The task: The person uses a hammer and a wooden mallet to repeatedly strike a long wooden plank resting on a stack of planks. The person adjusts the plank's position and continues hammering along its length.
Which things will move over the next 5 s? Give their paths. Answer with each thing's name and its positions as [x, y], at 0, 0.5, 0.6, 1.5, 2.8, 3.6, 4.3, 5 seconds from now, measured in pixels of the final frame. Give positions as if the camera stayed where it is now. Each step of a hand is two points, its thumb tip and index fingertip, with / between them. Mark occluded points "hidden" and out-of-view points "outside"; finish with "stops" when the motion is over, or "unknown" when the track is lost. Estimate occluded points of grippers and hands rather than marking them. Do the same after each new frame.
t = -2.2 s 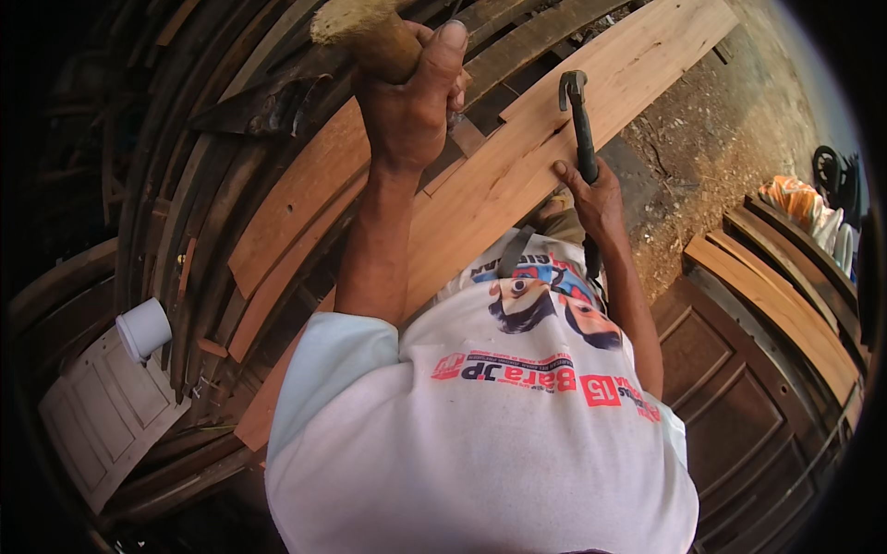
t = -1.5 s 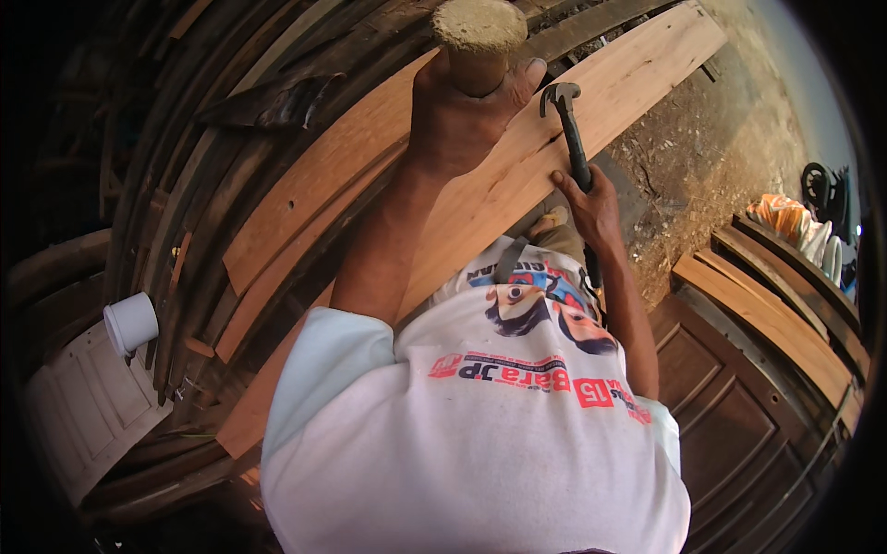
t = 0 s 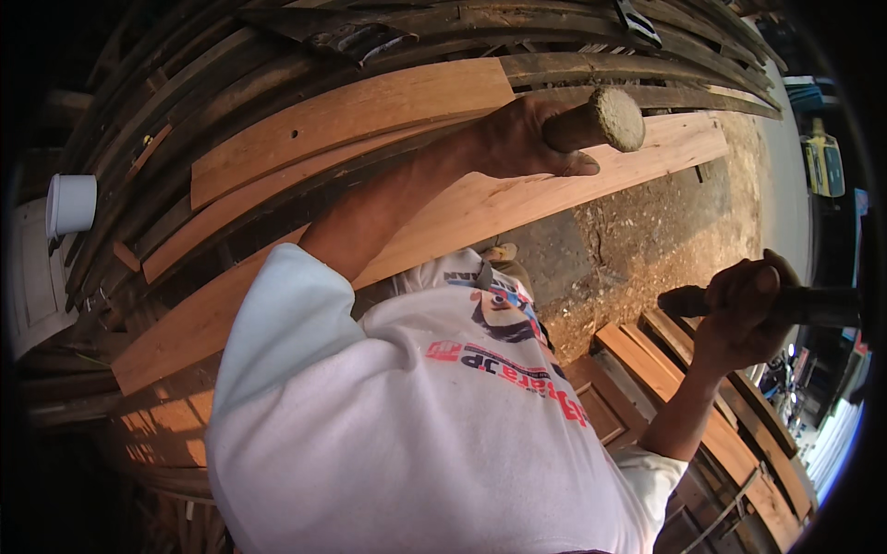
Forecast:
claw hammer with black grip: [811, 306] [789, 235] [642, 176] [722, 239] [664, 225] [646, 223] [638, 224] [617, 173]
chisel with thick wooden handle: [574, 129] [570, 119] [559, 121] [475, 133] [474, 104] [478, 99] [507, 102] [514, 121]
left hand: [591, 176]/[586, 142] [585, 162]/[579, 135] [572, 166]/[572, 136] [540, 152]/[519, 147] [529, 129]/[504, 129] [534, 128]/[508, 129] [556, 135]/[525, 131] [555, 164]/[550, 130]
right hand: [758, 283]/[755, 266] [752, 256]/[744, 242] [639, 233]/[657, 226] [687, 255]/[686, 259] [635, 251]/[637, 252] [623, 250]/[631, 253] [617, 252]/[626, 254] [630, 231]/[653, 207]

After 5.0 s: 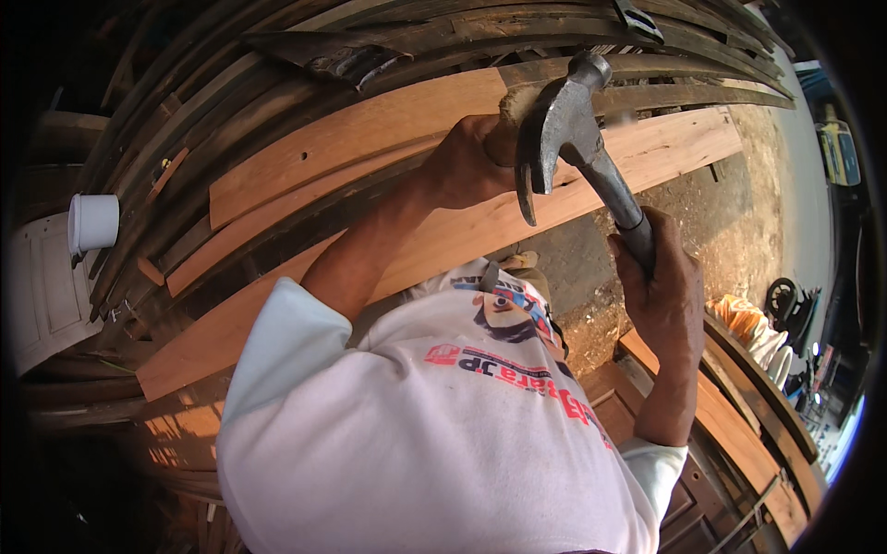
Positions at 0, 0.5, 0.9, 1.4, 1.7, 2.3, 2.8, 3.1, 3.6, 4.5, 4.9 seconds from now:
claw hammer with black grip: [607, 183] [614, 174] [675, 185] [765, 223] [744, 257] [712, 229] [696, 218] [751, 209] [787, 184] [751, 214] [648, 175]
chisel with thick wooden handle: [504, 138] [515, 139] [525, 145] [442, 104] [357, 112] [420, 134] [427, 139] [470, 143] [473, 142] [536, 111] [551, 129]
left hand: [548, 178]/[541, 144] [548, 184]/[541, 149] [539, 186]/[534, 149] [499, 148]/[478, 142] [429, 114]/[416, 126] [474, 150]/[450, 155] [478, 158]/[454, 161] [508, 178]/[502, 153] [502, 172]/[489, 153] [569, 148]/[562, 120] [579, 165]/[574, 136]
right hand: [624, 240]/[647, 214] [627, 241]/[646, 219] [667, 241]/[677, 226] [701, 253]/[712, 242] [693, 276]/[703, 267] [668, 254]/[678, 247] [653, 253]/[667, 243] [676, 242]/[689, 225] [686, 222]/[701, 203] [693, 240]/[705, 227] [644, 232]/[660, 212]

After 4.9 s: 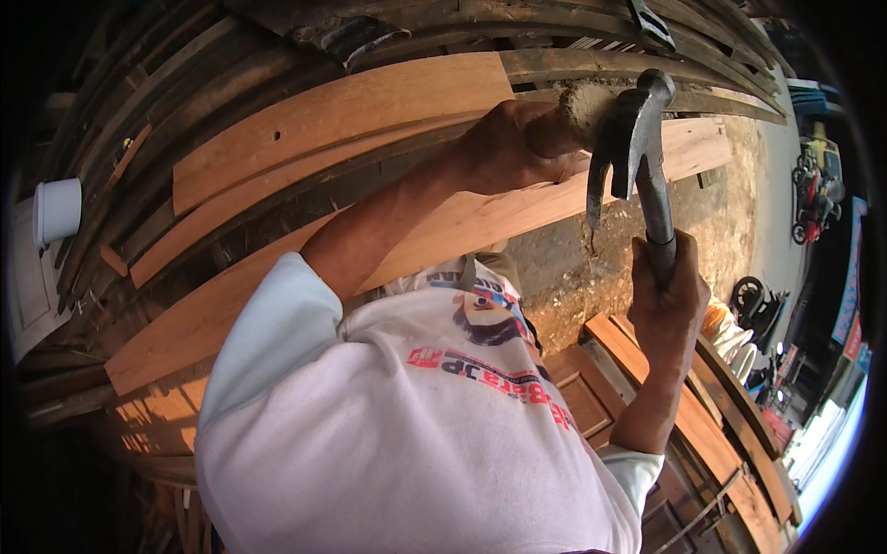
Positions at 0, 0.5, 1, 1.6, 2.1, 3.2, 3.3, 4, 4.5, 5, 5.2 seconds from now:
claw hammer with black grip: [653, 194] [658, 200] [694, 231] [648, 206] [648, 205] [796, 363] [693, 225] [686, 239] [623, 246] [576, 153] [577, 84]
chisel with thick wooden handle: [557, 130] [554, 132] [537, 113] [545, 147] [537, 148] [590, 133] [593, 138] [560, 124] [407, 200] [364, 241] [369, 290]
left hand: [583, 173]/[580, 141] [576, 168]/[560, 140] [565, 160]/[551, 139] [569, 189]/[573, 148] [564, 177]/[551, 146] [599, 170]/[599, 140] [596, 171]/[598, 139] [580, 166]/[559, 146] [516, 204]/[482, 198] [437, 207]/[413, 219] [432, 235]/[411, 253]
right hand: [640, 250]/[659, 233] [639, 253]/[656, 246] [652, 262]/[670, 262] [649, 248]/[665, 244] [638, 253]/[654, 253] [746, 317]/[736, 296] [678, 273]/[689, 266] [648, 268]/[657, 269] [604, 269]/[612, 273] [569, 174]/[575, 167] [574, 102]/[576, 89]

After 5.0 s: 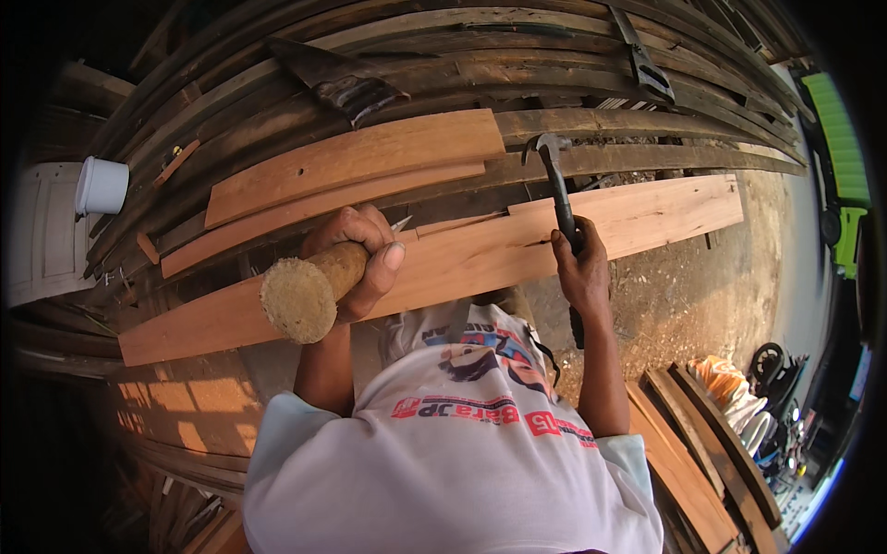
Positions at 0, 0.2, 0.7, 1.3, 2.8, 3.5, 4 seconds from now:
claw hammer with black grip: [563, 211] [567, 142] [573, 78] [590, 84] [590, 84] [597, 62] [582, 115]
chisel with thick wooden handle: [337, 269] [335, 307] [370, 383] [371, 382] [449, 398] [357, 190] [380, 184]
left hand: [399, 249]/[378, 256] [392, 272]/[373, 284] [404, 337]/[394, 354] [406, 344]/[392, 360] [464, 361]/[452, 372] [411, 169]/[387, 174] [437, 183]/[413, 190]
right hand: [557, 231]/[566, 224] [565, 160]/[571, 147] [569, 84]/[565, 63] [486, 215]/[483, 204] [525, 143]/[518, 106] [594, 67]/[590, 68] [588, 134]/[574, 127]

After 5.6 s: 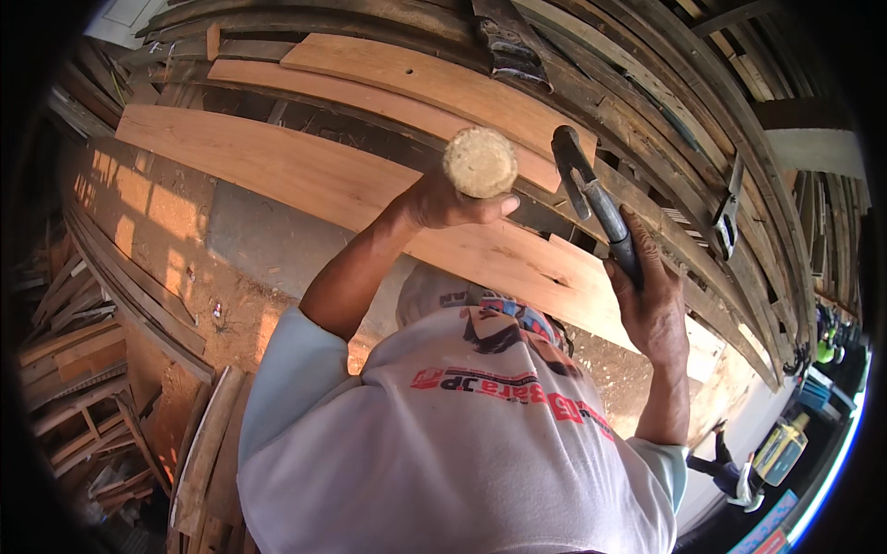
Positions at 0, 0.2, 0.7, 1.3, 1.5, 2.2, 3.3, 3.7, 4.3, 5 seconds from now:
claw hammer with black grip: [610, 222] [639, 253] [683, 235] [694, 202] [646, 236] [654, 262] [787, 259] [663, 252] [697, 249] [812, 332]
chisel with thick wooden handle: [478, 172] [437, 122] [524, 173] [489, 160] [479, 160] [456, 141] [548, 180] [429, 132] [539, 203] [565, 203]
left hand: [509, 210]/[512, 184] [489, 150]/[467, 154] [541, 208]/[542, 184] [521, 191]/[509, 181] [514, 185]/[496, 177] [499, 167]/[477, 169] [564, 211]/[567, 188] [491, 165]/[476, 164] [556, 233]/[562, 201] [570, 239]/[584, 203]
right hand: [610, 271]/[629, 216] [624, 287]/[642, 260] [645, 264]/[663, 251] [631, 266]/[659, 256] [619, 272]/[643, 261] [633, 281]/[640, 289] [693, 249]/[701, 238] [638, 278]/[648, 277] [666, 267]/[673, 266] [745, 292]/[751, 280]

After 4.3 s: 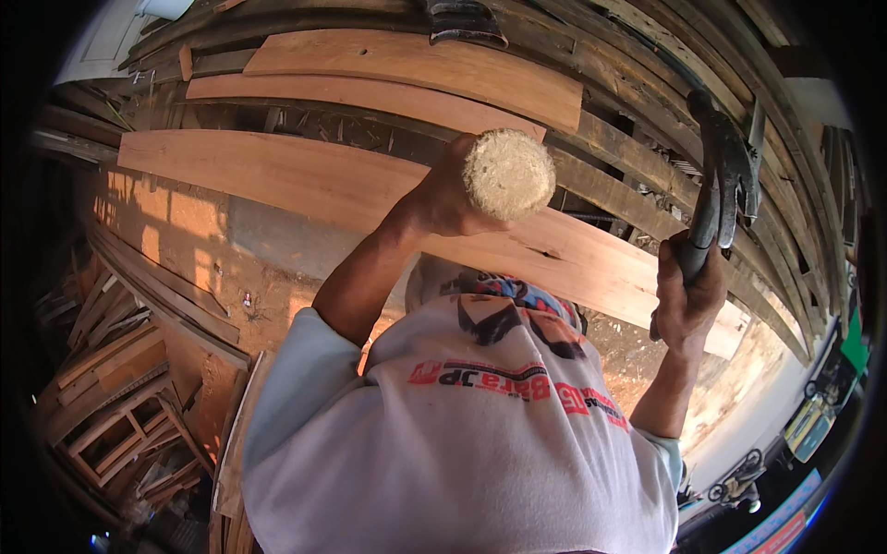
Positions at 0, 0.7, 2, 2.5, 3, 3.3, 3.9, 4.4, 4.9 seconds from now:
claw hammer with black grip: [704, 222] [836, 369] [705, 273] [701, 261] [781, 291] [788, 292] [650, 240] [657, 237] [719, 252]
chisel with thick wooden handle: [499, 180] [533, 175] [381, 166] [494, 192] [548, 183] [555, 179] [560, 194] [561, 206] [555, 217]
left hand: [523, 212]/[526, 174] [543, 218]/[557, 174] [446, 169]/[424, 173] [556, 213]/[533, 204] [570, 231]/[583, 196] [575, 223]/[584, 192] [583, 227]/[594, 197] [573, 240]/[589, 209] [561, 245]/[560, 221]
right hand: [666, 244]/[676, 243] [755, 296]/[765, 279] [667, 295]/[671, 293] [664, 274]/[672, 275] [713, 291]/[722, 283] [711, 292]/[729, 272] [700, 278]/[713, 261] [674, 287]/[687, 265] [674, 293]/[688, 272]

